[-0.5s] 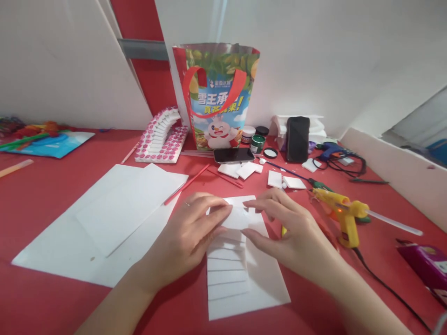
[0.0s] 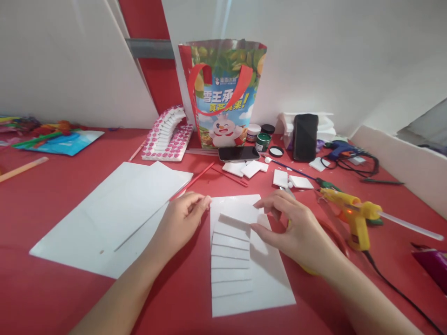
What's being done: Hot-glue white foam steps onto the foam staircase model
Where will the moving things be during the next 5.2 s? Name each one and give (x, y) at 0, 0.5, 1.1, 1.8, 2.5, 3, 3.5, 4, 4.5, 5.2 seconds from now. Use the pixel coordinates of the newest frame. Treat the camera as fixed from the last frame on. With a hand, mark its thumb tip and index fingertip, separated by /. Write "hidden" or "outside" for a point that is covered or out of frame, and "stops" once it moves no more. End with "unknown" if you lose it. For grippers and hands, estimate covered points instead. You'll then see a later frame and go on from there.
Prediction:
left hand: (213, 198)/(213, 207) (222, 205)/(213, 226) (223, 207)/(210, 228) (224, 207)/(215, 226) (226, 206)/(216, 225) (225, 208)/(216, 225) (225, 208)/(214, 225) stops
right hand: (256, 222)/(257, 210) (253, 227)/(254, 216) (249, 228)/(253, 216) stops

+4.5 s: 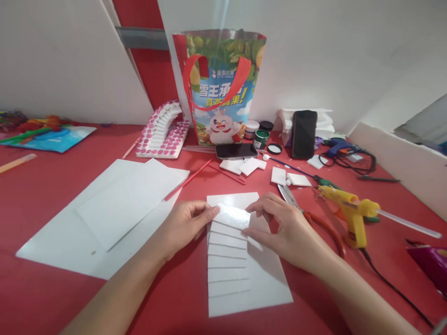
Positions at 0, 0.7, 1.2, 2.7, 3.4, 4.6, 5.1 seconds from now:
left hand: (225, 208)/(209, 225) (224, 207)/(208, 225) (222, 206)/(207, 227) (226, 214)/(209, 227) (226, 212)/(209, 227) (227, 217)/(210, 227) (226, 218)/(210, 226)
right hand: (246, 228)/(249, 215) (247, 227)/(250, 213) (243, 217)/(257, 232) (239, 222)/(256, 233) (238, 224)/(256, 232) (237, 225)/(253, 234) (237, 224)/(252, 233)

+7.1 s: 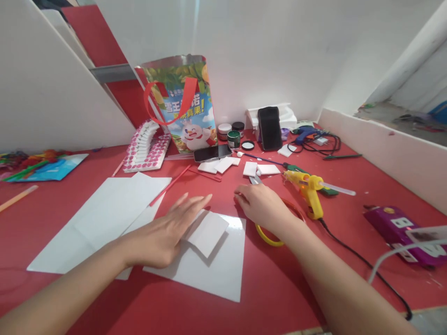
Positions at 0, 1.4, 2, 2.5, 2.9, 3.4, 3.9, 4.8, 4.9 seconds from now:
white foam step piece: (208, 234) (204, 208) stops
white foam staircase model on base: (205, 249) (195, 220) (189, 220) stops
long red strip: (170, 186) (170, 186) (170, 186) (173, 172) (187, 179) (218, 194) (205, 201) (202, 207) (203, 207)
left hand: (174, 237)/(207, 201) (177, 220)/(179, 206) (166, 188)/(172, 183) (157, 185)/(168, 184) unknown
right hand: (242, 196)/(240, 204) (220, 183)/(215, 187) (231, 183)/(232, 193) (243, 229)/(247, 232) (213, 222)/(210, 210) (218, 210)/(226, 222) (215, 215)/(220, 226) (214, 216)/(223, 228) (215, 218)/(224, 229)

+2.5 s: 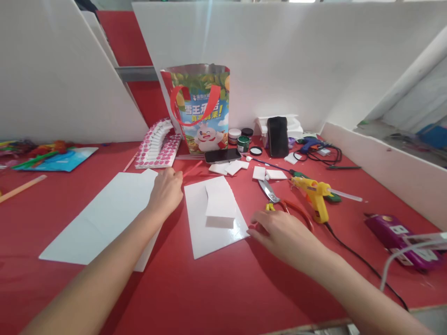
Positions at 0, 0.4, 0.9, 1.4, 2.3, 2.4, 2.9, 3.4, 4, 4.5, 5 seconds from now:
long red strip: (190, 171) (207, 178) (245, 194) (229, 199) (231, 204) (232, 204) (233, 201) (230, 200) (230, 201) (206, 186) (197, 207)
right hand: (255, 228)/(257, 232) (238, 218)/(233, 207) (238, 208)/(245, 220) (231, 214)/(237, 224) (231, 215)/(240, 226) (231, 216)/(241, 226) (233, 225)/(238, 218) (230, 222)/(233, 220) (231, 221)/(230, 220) (238, 209)/(235, 210) (236, 209)/(236, 213)

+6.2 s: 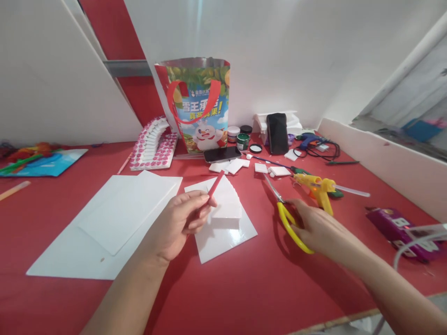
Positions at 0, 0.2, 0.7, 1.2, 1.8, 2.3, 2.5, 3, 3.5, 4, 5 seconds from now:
long red strip: (212, 191) (217, 199) (239, 207) (245, 212) (256, 218) (274, 227) (272, 229) (269, 233) (266, 236) (262, 246) (179, 237)
short red strip piece: hidden hidden hidden hidden hidden hidden hidden (252, 183) (252, 183) (252, 183) (258, 238)
scissors with yellow and red handles: (287, 214) (295, 218) (287, 250) (285, 253) (302, 262) (333, 263) (334, 259) (336, 257) (305, 227) (286, 204) (286, 204)
left hand: (211, 195)/(213, 208) (217, 199)/(221, 212) (239, 209)/(243, 227) (244, 218)/(248, 232) (255, 226)/(255, 239) (274, 236)/(278, 241) (273, 236)/(280, 239) (276, 232)/(278, 240) (279, 239)/(270, 246) (262, 239)/(263, 261) (271, 252)/(264, 264)
right hand: (288, 222)/(286, 214) (285, 226)/(286, 215) (276, 288)/(269, 237) (275, 291)/(269, 246) (283, 280)/(271, 250) (298, 269)/(308, 277) (296, 266)/(313, 274) (294, 261)/(311, 269) (290, 224)/(298, 229) (271, 201)/(271, 203) (259, 237)/(261, 234)

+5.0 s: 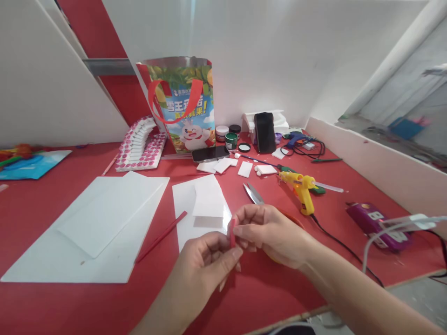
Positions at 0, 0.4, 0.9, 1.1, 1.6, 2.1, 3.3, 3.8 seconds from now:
short red strip piece: (233, 234) (233, 234) (229, 242) (218, 239) (208, 234) (208, 227) (191, 190) (186, 185)
scissors with yellow and red handles: (260, 202) (260, 202) (260, 202) (260, 202) (260, 202) (260, 202) (270, 216) (232, 191)
left hand: (246, 247)/(242, 260) (244, 244)/(251, 261) (222, 239)/(235, 252) (221, 241)/(218, 236) (210, 233)/(213, 238) (214, 229)/(213, 235) (193, 190)/(196, 193) (189, 184)/(189, 187)
right hand: (233, 233)/(238, 230) (236, 234)/(236, 229) (232, 224)/(235, 228) (226, 227)/(234, 236) (211, 233)/(217, 246) (218, 232)/(220, 241) (280, 223)/(277, 218) (218, 212)/(227, 182)

